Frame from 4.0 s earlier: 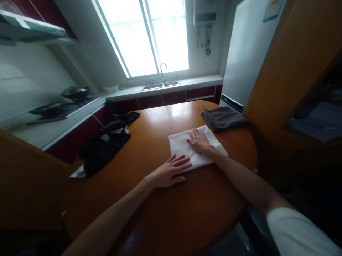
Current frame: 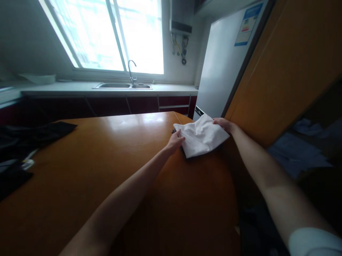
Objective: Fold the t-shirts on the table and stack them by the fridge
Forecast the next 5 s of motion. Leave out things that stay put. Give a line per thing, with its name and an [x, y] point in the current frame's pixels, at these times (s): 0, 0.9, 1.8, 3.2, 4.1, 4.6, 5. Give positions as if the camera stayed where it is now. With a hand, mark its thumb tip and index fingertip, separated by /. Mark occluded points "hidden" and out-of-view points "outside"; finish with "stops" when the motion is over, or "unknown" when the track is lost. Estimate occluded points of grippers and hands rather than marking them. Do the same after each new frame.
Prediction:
left hand: [186, 139]/[180, 129] [183, 142]/[180, 129] [189, 144]/[191, 134] [169, 135]/[171, 132] [162, 141]/[165, 139] [103, 187]/[105, 174] [105, 192]/[107, 178]
right hand: [211, 124]/[208, 123] [207, 126]/[209, 124] [197, 125]/[200, 122] [194, 122]/[196, 118] [189, 135]/[185, 131] [134, 167]/[134, 159] [130, 179]/[133, 169]

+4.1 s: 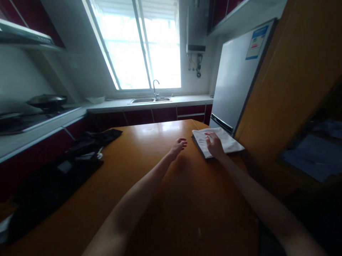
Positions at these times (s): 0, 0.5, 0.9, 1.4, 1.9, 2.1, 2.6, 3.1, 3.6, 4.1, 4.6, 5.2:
black t-shirt with gray Nike logo: [75, 155] [75, 155] [75, 155] [75, 155] [75, 155] [75, 155] [75, 155] [75, 155] [75, 155] [75, 155] [75, 155] [72, 170]
left hand: [184, 142]/[186, 141] [145, 173]/[145, 164] [146, 177]/[146, 168] [146, 178]/[146, 169] unknown
right hand: [207, 136]/[204, 133] [165, 161]/[164, 155] [161, 170]/[162, 163] stops

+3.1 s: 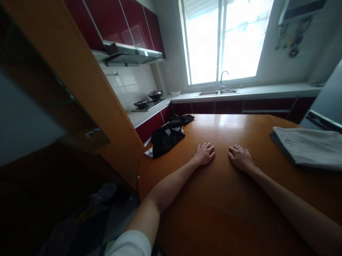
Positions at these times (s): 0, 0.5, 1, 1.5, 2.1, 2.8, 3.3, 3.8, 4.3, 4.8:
black t-shirt with gray Nike logo: [169, 132] [169, 132] [169, 132] [169, 132] [170, 132] [188, 137] [196, 138] [209, 143] [209, 143] [209, 151]
left hand: [216, 153]/[215, 147] [216, 153]/[215, 147] [216, 153]/[215, 147] [200, 141]/[200, 137] [183, 139]/[185, 136] [213, 153]/[218, 150] [195, 144]/[194, 142] [200, 141]/[199, 140] [193, 143]/[195, 142] [193, 143]/[195, 140]
right hand: [229, 153]/[229, 148] [229, 152]/[229, 148] [229, 152]/[230, 148] [229, 153]/[230, 148] [229, 153]/[230, 148] [229, 152]/[229, 148] [221, 156]/[215, 150] [237, 146]/[241, 152] [226, 154]/[227, 156] [220, 160]/[218, 154]

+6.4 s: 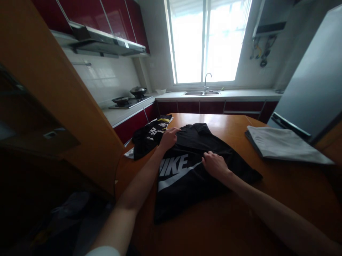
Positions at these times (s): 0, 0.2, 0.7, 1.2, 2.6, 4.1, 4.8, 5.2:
black t-shirt with gray Nike logo: [199, 162] [198, 163] [199, 155] [196, 154] [193, 153] [189, 149] [196, 155] [196, 156]
left hand: [174, 136]/[180, 128] [179, 143]/[179, 142] [177, 148]/[174, 148] [174, 147]/[173, 142] [179, 148]/[173, 148] [162, 153]/[161, 148] [153, 148]/[153, 143] [164, 148]/[167, 144]
right hand: [203, 158]/[205, 160] [203, 163]/[207, 161] [218, 151]/[217, 145] [206, 167]/[209, 160] [223, 144]/[224, 142] [206, 163]/[198, 162] [260, 194]/[249, 196] [229, 183]/[224, 174]

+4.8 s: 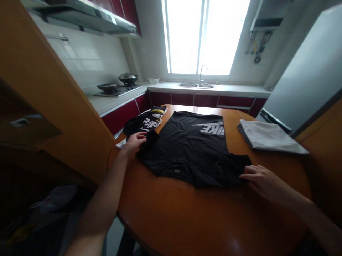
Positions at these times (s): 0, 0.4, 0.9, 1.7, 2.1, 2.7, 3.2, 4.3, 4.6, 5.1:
black t-shirt with gray Nike logo: [192, 146] [193, 147] [197, 158] [194, 158] [197, 160] [197, 164] [196, 168] [201, 151] stops
left hand: [147, 139]/[147, 134] [160, 139]/[163, 135] [175, 170]/[180, 158] [173, 159]/[174, 151] [175, 171]/[182, 160] [174, 169]/[180, 158] [178, 129]/[177, 129] [182, 133]/[182, 125] [172, 161]/[175, 152] [176, 162]/[177, 151]
right hand: [250, 180]/[241, 182] [224, 172]/[219, 163] [241, 182]/[236, 169] [260, 158]/[258, 155] [251, 193]/[249, 173] [254, 169]/[256, 169] [222, 134]/[220, 133] [217, 129]/[214, 124] [233, 168]/[226, 157] [232, 172]/[229, 161]

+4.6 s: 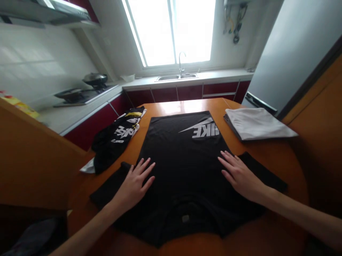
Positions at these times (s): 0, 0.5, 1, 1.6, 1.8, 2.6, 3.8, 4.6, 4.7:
left hand: [153, 178]/[156, 164] [158, 177]/[159, 162] [168, 187]/[169, 170] [176, 166]/[175, 154] [160, 155]/[157, 146] [168, 162]/[164, 152] [169, 163]/[164, 154] stops
right hand: [224, 171]/[215, 159] [223, 175]/[219, 161] [209, 187]/[204, 170] [199, 168]/[197, 156] [209, 156]/[210, 144] [206, 161]/[208, 149] [205, 163]/[204, 154] stops

